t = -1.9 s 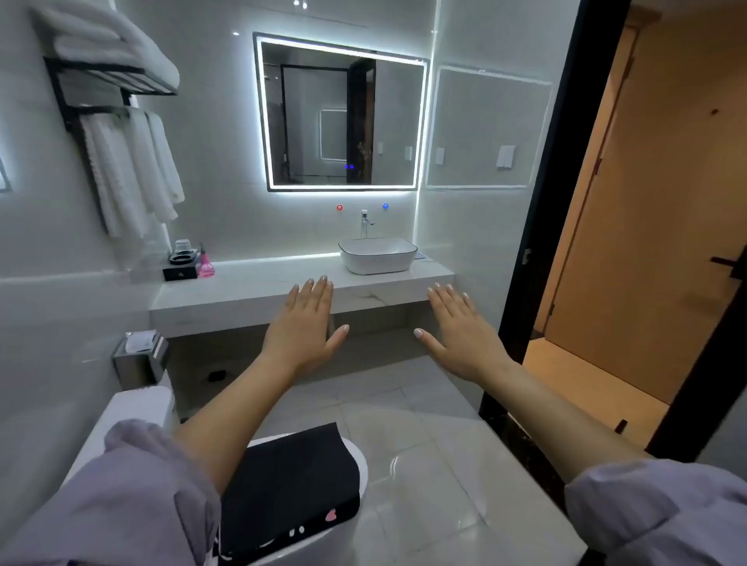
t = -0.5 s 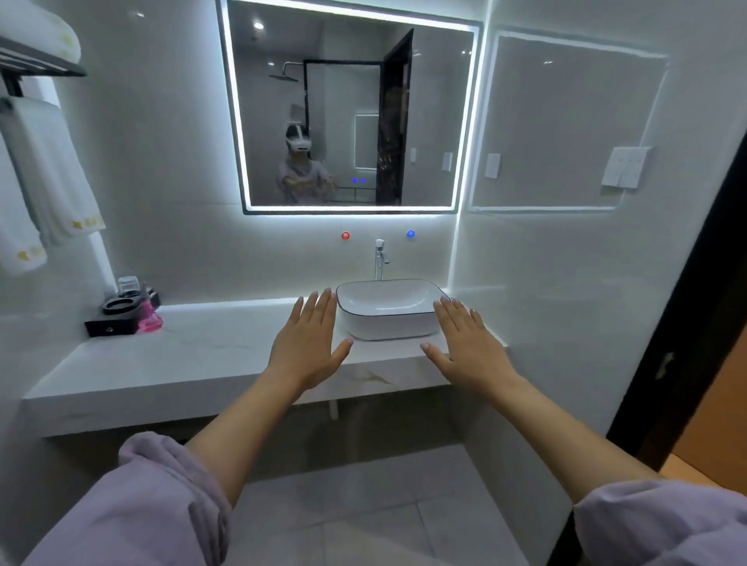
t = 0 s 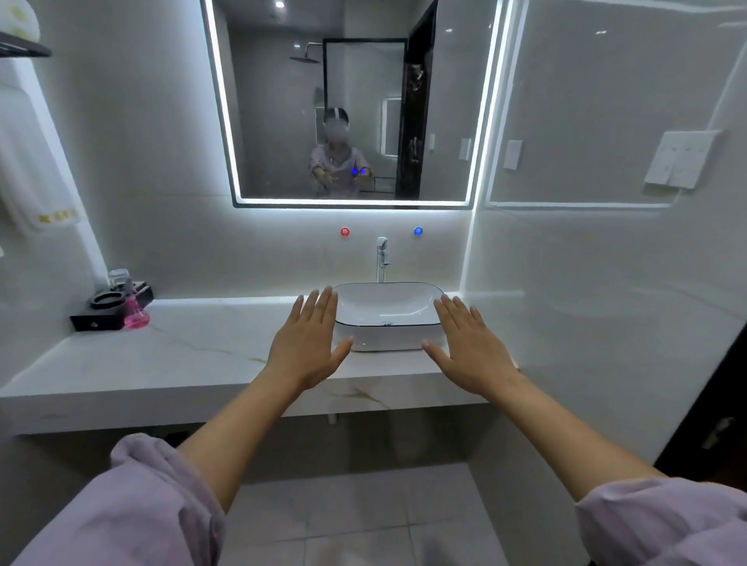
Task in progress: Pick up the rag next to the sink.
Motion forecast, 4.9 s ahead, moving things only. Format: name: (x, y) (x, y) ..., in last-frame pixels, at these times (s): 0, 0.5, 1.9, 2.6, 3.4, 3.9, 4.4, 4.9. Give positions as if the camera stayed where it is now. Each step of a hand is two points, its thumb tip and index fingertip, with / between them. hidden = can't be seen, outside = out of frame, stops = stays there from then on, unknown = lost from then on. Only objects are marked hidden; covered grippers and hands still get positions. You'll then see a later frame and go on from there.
blue and white striped rag: (458, 315) (458, 315) (458, 315) (458, 315) (458, 315) (458, 315) (457, 315) (459, 298)
left hand: (352, 331)/(333, 284) (352, 279)/(339, 248) (398, 243)/(386, 227) (418, 249)/(409, 235) (442, 284)/(435, 277) (447, 304)/(443, 303) (445, 313)/(442, 311) (452, 296)/(449, 296)
right hand: (424, 337)/(438, 293) (401, 286)/(412, 258) (421, 246)/(424, 230) (439, 252)/(445, 239) (458, 292)/(467, 286) (462, 311)/(469, 309) (462, 315)/(468, 316) (461, 303)/(463, 303)

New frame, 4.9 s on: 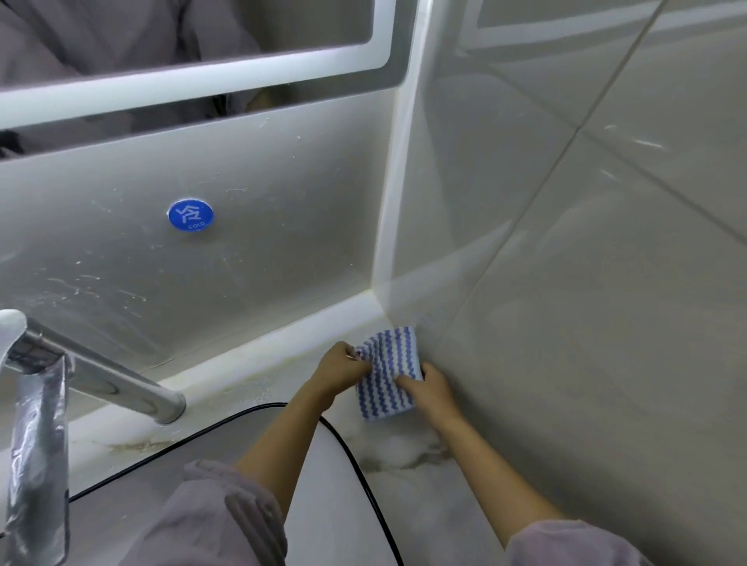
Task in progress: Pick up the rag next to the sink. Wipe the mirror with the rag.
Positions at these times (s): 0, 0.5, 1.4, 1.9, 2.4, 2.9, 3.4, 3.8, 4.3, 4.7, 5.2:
blue and white striped rag: (388, 372) (356, 339) outside outside hidden hidden hidden hidden hidden hidden hidden
left hand: (367, 366)/(362, 367) (337, 336)/(330, 314) outside unknown
right hand: (395, 377)/(399, 370) (371, 328)/(366, 323) outside/(166, 502) outside unknown

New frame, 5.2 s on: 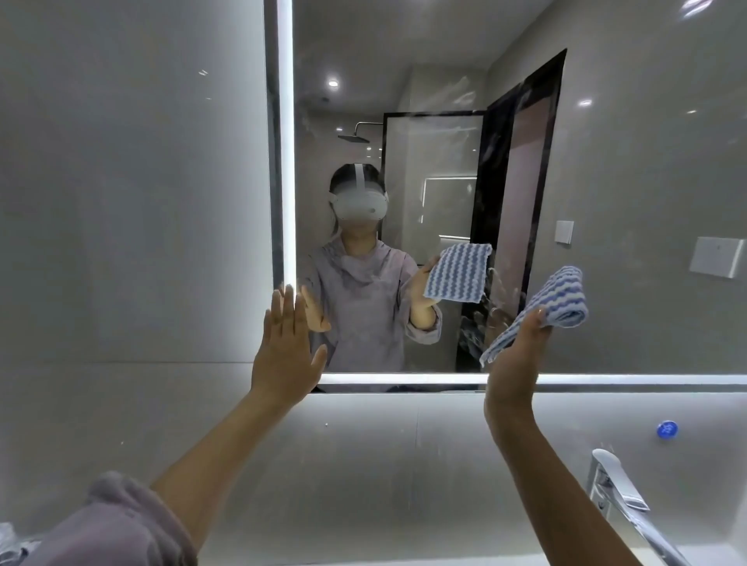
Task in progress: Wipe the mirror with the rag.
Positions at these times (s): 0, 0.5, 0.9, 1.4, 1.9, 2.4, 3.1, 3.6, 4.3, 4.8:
blue and white striped rag: (549, 308) (467, 279) (421, 288) (423, 273) (384, 364) (383, 319) (376, 295) (375, 350) (354, 232) (379, 351)
right hand: (541, 313)/(549, 299) (447, 291)/(453, 271) (395, 311)/(407, 278) (395, 290)/(423, 259) (367, 390)/(368, 354) (357, 342)/(363, 305) (349, 321)/(349, 286) (354, 370)/(350, 340) (327, 257)/(329, 221) (357, 372)/(353, 341)

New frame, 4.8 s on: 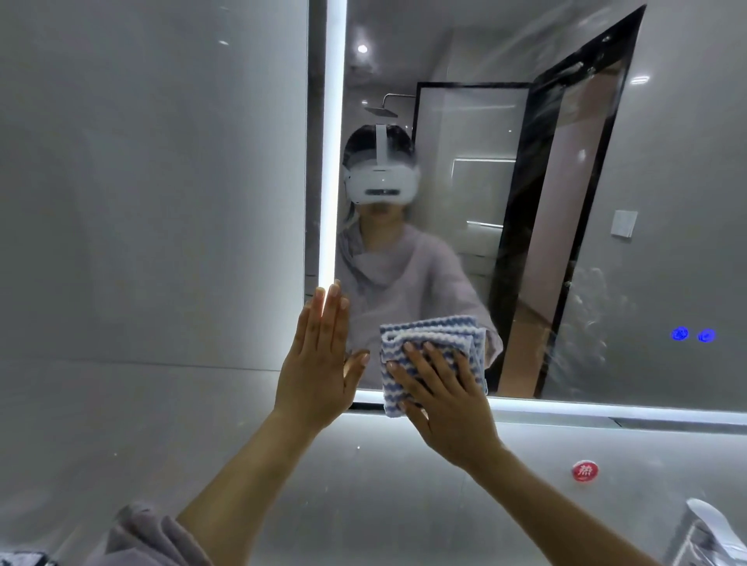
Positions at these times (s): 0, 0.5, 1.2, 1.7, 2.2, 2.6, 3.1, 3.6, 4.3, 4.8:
blue and white striped rag: (433, 366) (399, 246) (441, 366) (489, 363) (581, 365) (641, 369) (604, 337) (487, 310) (641, 379) (656, 389)
right hand: (404, 391)/(400, 351) (366, 276)/(369, 228) (411, 386)/(411, 347) (463, 386)/(459, 346) (552, 387)/(548, 348) (606, 387)/(612, 345) (559, 350)/(576, 306) (457, 338)/(453, 294) (600, 398)/(611, 356) (619, 399)/(641, 361)

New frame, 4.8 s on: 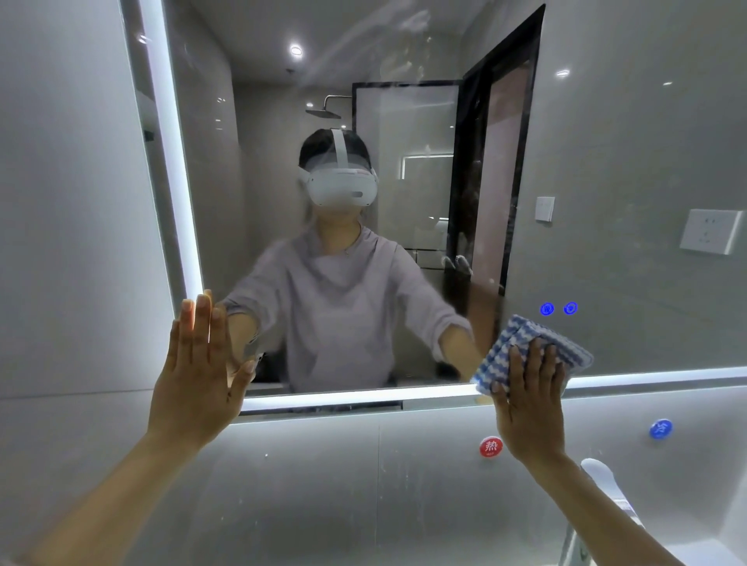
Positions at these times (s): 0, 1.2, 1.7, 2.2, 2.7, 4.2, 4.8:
blue and white striped rag: (531, 362) (455, 272) (529, 266) (338, 267) (298, 259) (470, 200) (298, 172)
left hand: (257, 353)/(216, 305) (255, 354)/(218, 305) (255, 356)/(217, 305) (251, 357)/(218, 305) (253, 358)/(220, 299) (243, 285)/(195, 235) (243, 283)/(199, 234)
right hand: (501, 375)/(519, 337) (418, 287)/(437, 238) (499, 263)/(533, 226) (297, 288)/(308, 238) (266, 286)/(266, 236) (424, 213)/(454, 165) (249, 195)/(260, 135)

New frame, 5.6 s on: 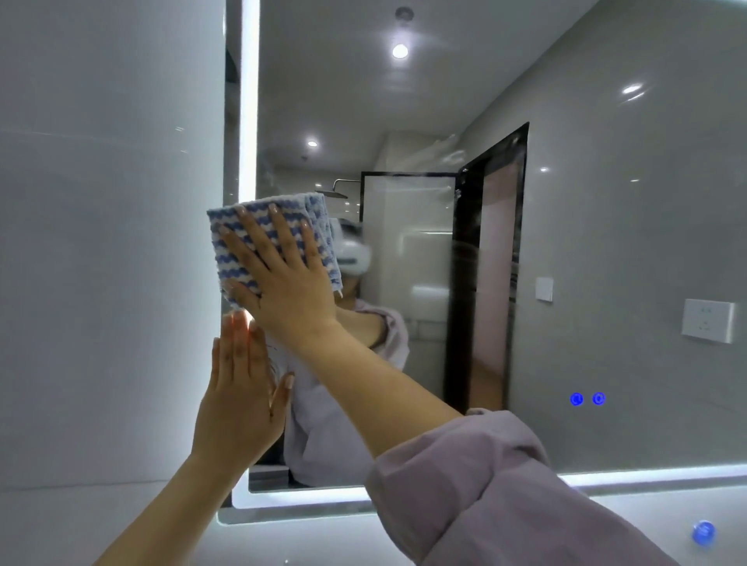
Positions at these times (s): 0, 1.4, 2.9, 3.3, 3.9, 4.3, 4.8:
blue and white striped rag: (274, 250) (506, 261) (494, 228) (566, 249) (398, 210) (297, 200) (360, 198)
right hand: (234, 282)/(237, 227) (467, 271)/(490, 232) (458, 246)/(476, 199) (529, 258)/(557, 220) (349, 224)/(374, 172) (250, 230)/(263, 173) (318, 225)/(330, 171)

